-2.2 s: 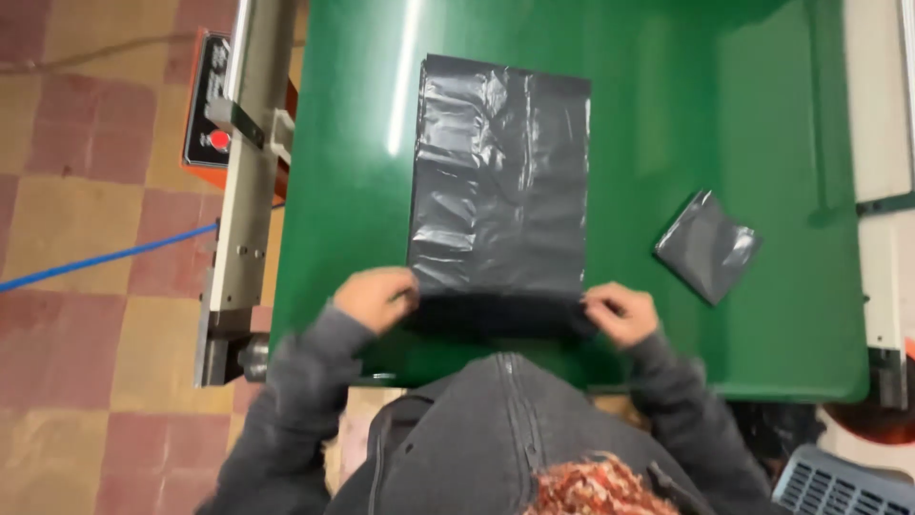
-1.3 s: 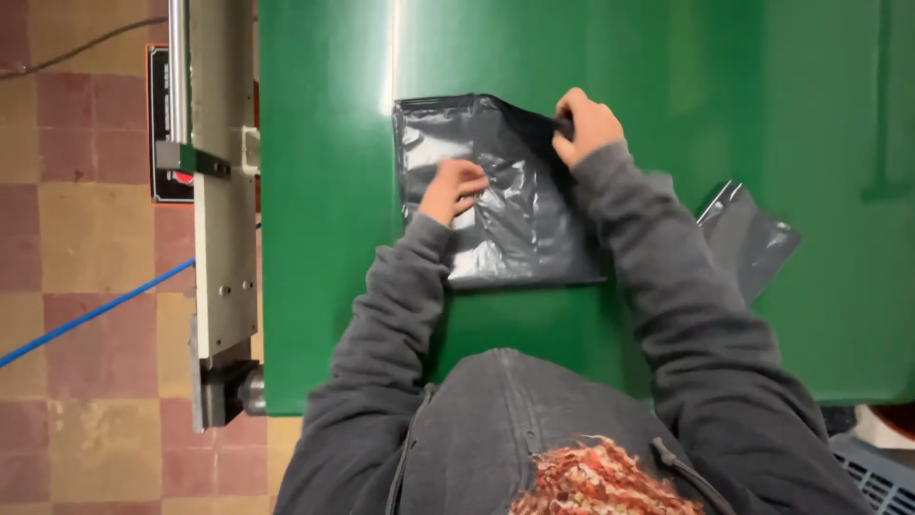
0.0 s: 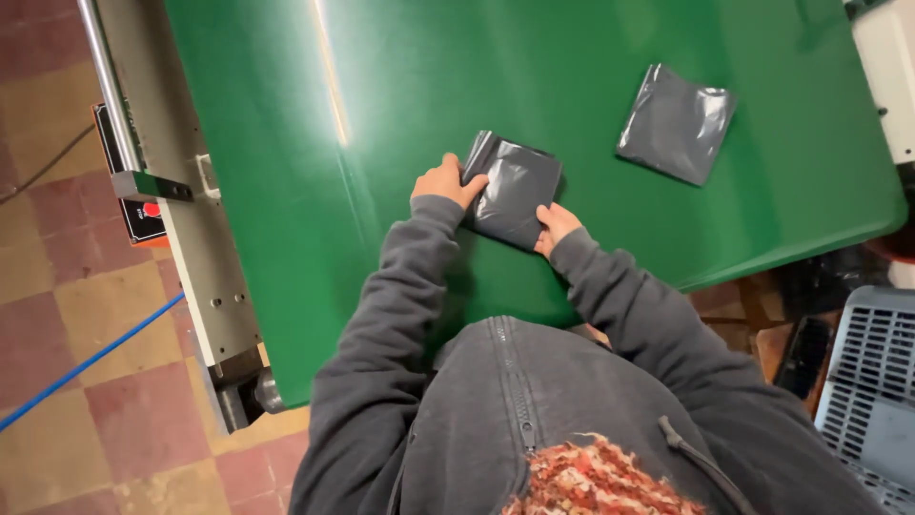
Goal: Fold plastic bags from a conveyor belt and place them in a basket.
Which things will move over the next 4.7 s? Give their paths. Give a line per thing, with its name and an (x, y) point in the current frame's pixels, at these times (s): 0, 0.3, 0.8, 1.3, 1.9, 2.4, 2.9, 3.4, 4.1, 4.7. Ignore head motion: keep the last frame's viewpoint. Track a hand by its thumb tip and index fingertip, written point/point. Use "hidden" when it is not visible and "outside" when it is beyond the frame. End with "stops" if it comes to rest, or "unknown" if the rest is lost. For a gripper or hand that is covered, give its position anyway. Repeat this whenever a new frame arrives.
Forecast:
black plastic bag: (512, 190) (562, 195) (678, 120) (783, 137) outside hidden hidden hidden hidden hidden
black plastic bag: (676, 124) (676, 124) (691, 84) (762, 149) outside hidden hidden hidden hidden hidden
black plastic bag: hidden hidden hidden hidden hidden hidden (662, 40) (675, 137) (699, 131) (679, 70)
left hand: (490, 179)/(463, 181) (534, 177)/(522, 164) (658, 96)/(636, 94) (769, 125)/(774, 107) (693, 169)/(689, 159) (528, 250)/(523, 247) (508, 310)/(505, 303) (625, 297)/(636, 263) (657, 280)/(662, 271) outside
right hand: (538, 203)/(526, 197) (576, 207)/(577, 195) (710, 115)/(750, 79) (800, 129)/(836, 64) outside (780, 210)/(794, 210) (711, 177)/(730, 167) (766, 171)/(835, 159) (828, 229)/(842, 200) outside

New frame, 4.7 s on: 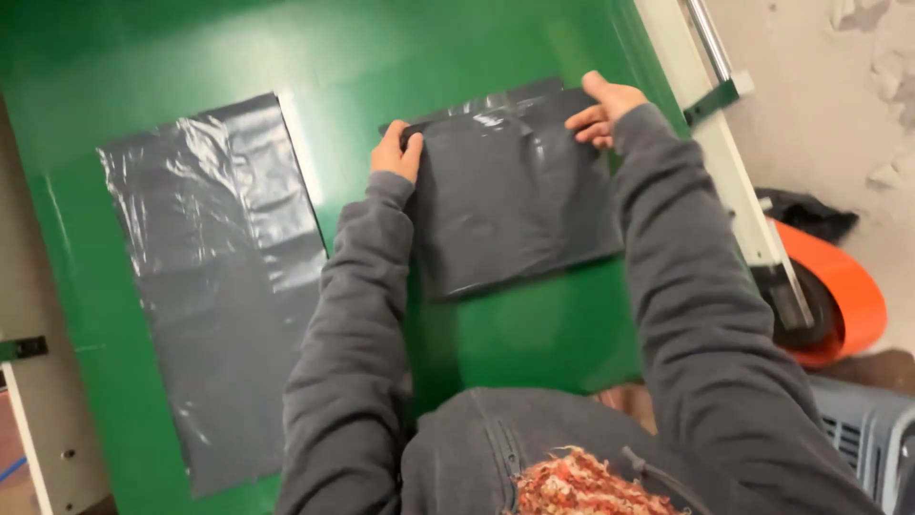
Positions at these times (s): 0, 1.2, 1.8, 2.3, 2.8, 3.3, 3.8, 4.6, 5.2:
black plastic bag: (515, 193) (498, 221) (540, 227) (551, 211) stops
black plastic bag: (222, 286) (222, 286) (222, 286) (222, 286) (246, 343) (306, 315) (322, 257) (290, 320) (327, 325)
left hand: (418, 134)/(410, 127) (456, 294)/(445, 253) (506, 223)/(491, 224) (424, 332)/(392, 301) (334, 445)/(303, 413) (228, 402)/(225, 390) (202, 228)/(193, 230) (232, 371)/(169, 347) (328, 407)/(326, 395)
right hand: (587, 73)/(576, 96) (560, 244)/(547, 225) (566, 246)/(556, 241) (512, 324)/(519, 305) (354, 412)/(322, 406) (422, 313)/(420, 301) (312, 183)/(309, 149) (358, 323)/(339, 320) (342, 403)/(309, 392)

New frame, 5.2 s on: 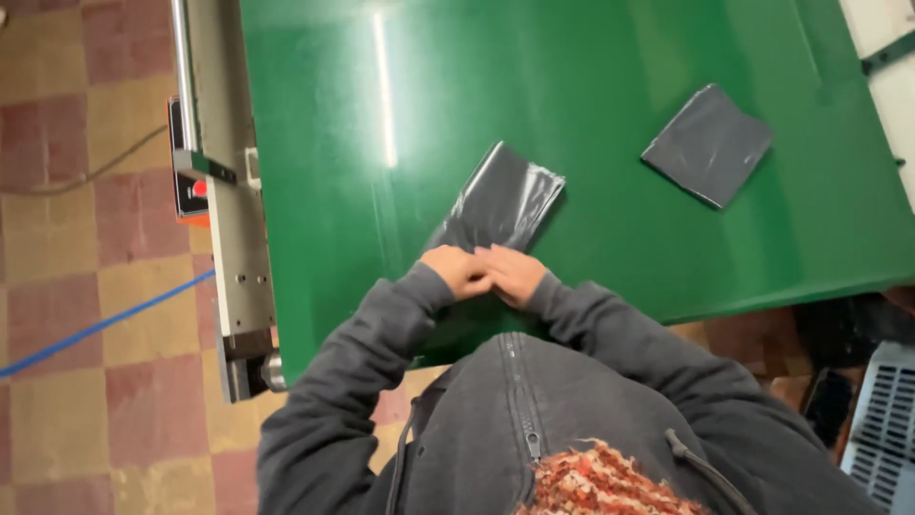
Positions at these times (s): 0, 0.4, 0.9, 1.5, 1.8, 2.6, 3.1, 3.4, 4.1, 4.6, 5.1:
black plastic bag: (708, 146) (708, 146) (708, 146) (703, 152) (813, 161) outside hidden hidden hidden hidden hidden
black plastic bag: (496, 207) (511, 220) (689, 162) (687, 151) (755, 157) outside hidden hidden hidden hidden hidden
black plastic bag: hidden hidden hidden hidden hidden hidden hidden outside outside (679, 79) (687, 68)
left hand: (488, 282)/(482, 274) (493, 211)/(466, 213) (681, 132)/(655, 127) (698, 120)/(672, 102) (821, 147)/(835, 124) (789, 225)/(792, 205) (638, 190)/(629, 176) (588, 213)/(579, 200) (611, 307)/(616, 284) (622, 287)/(632, 237) (646, 268)/(640, 219)
right hand: (497, 283)/(477, 261) (541, 235)/(533, 234) (725, 160)/(768, 134) (725, 143)/(763, 108) (822, 156)/(838, 113) outside unknown

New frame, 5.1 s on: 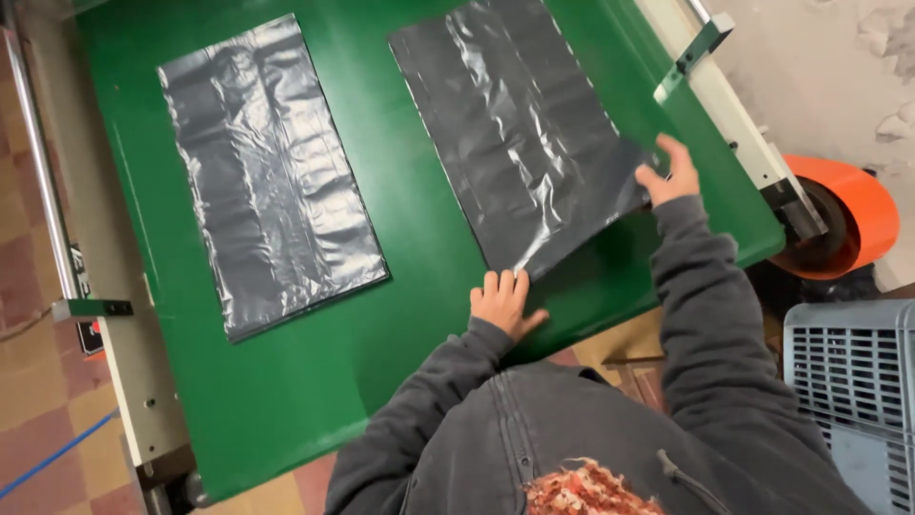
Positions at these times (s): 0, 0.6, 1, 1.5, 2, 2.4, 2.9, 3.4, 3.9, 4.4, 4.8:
black plastic bag: (518, 136) (515, 179) (497, 169) (502, 173) (510, 190) (538, 188) (541, 174) (533, 187) stops
black plastic bag: (272, 175) (272, 175) (272, 175) (272, 175) (272, 175) (272, 175) (272, 175) (263, 212) (248, 208) (312, 243) (349, 209)
left hand: (542, 317)/(522, 274) (456, 227)/(451, 226) (411, 132)/(397, 130) (422, 178)/(460, 171) (471, 262)/(453, 236) (512, 212)/(513, 220) (513, 188)/(501, 189) (383, 300)/(333, 266) (343, 295)/(337, 286) (262, 303)/(266, 289) (248, 180)/(240, 181)
right hand: (639, 174)/(660, 142) (626, 185)/(626, 171) (529, 105)/(533, 75) (542, 125)/(535, 114) (566, 225)/(549, 205) (551, 256)/(545, 249) (551, 198)/(555, 187) (436, 227)/(427, 209) (358, 301)/(335, 284) (434, 239)/(428, 233) (343, 117)/(354, 101)

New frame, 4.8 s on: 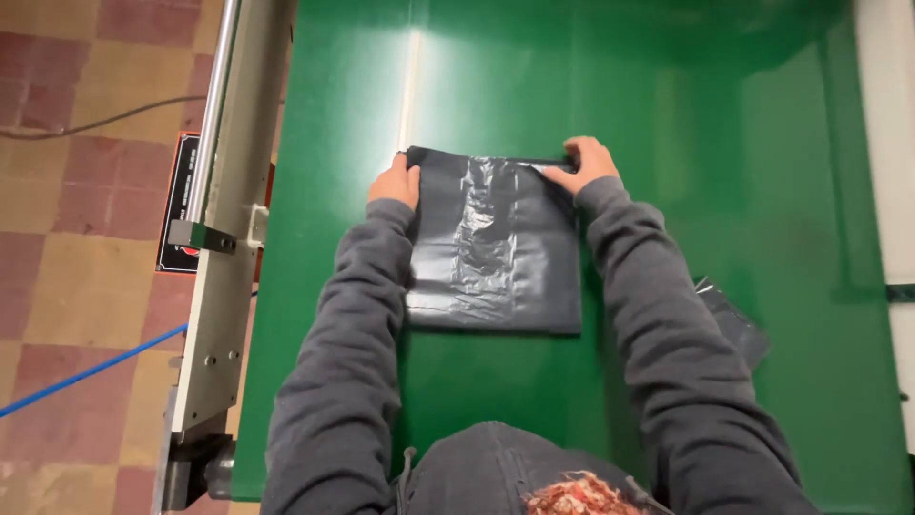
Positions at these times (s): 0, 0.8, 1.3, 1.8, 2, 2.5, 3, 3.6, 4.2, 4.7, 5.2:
black plastic bag: (732, 323) (732, 323) (732, 323) (732, 323) (732, 323) (711, 342) (715, 347) outside outside outside hidden
black plastic bag: (493, 243) (468, 293) (491, 314) (525, 317) (552, 337) (716, 336) (719, 344) outside outside outside hidden
left hand: (415, 164)/(402, 157) (366, 251)/(394, 247) (437, 369)/(429, 360) (509, 301)/(481, 288) (543, 316)/(530, 302) (700, 299)/(674, 287) (704, 314)/(678, 290) outside (740, 409)/(752, 403) (680, 389)/(679, 374) (682, 473)/(689, 437)
right hand: (553, 161)/(568, 148) (530, 328)/(521, 323) (467, 387)/(462, 351) (538, 334)/(535, 333) (559, 347)/(561, 340) (755, 334)/(792, 333) (741, 347)/(778, 336) outside outside outside outside

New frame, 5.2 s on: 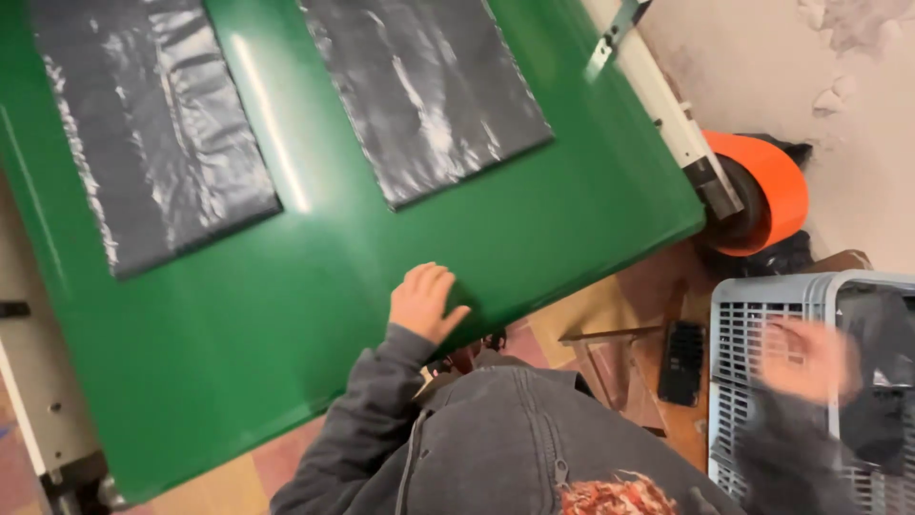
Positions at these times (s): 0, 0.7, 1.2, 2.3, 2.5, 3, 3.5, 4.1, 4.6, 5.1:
black plastic bag: (426, 86) (425, 123) (430, 122) (438, 171) (425, 167) (438, 203) (492, 199) (495, 182) (484, 207) (484, 207)
black plastic bag: (154, 122) (154, 122) (154, 122) (154, 122) (154, 122) (154, 122) (154, 122) (154, 122) (171, 214) (165, 231)
left hand: (461, 307)/(446, 274) (462, 300)/(446, 269) (445, 274)/(438, 258) (385, 147)/(357, 128) (365, 171)/(396, 166) (386, 264)/(353, 240) (451, 209)/(460, 224) (453, 195)/(440, 196) (290, 318)/(237, 288) (236, 336)/(233, 325)
right hand: (711, 310)/(726, 296) (555, 192)/(585, 182) (563, 181)/(563, 155) (447, 103)/(445, 80) (452, 114)/(447, 99) (513, 216)/(494, 200) (510, 264)/(491, 259) (452, 220)/(444, 192) (321, 257)/(314, 237) (279, 310)/(255, 307)

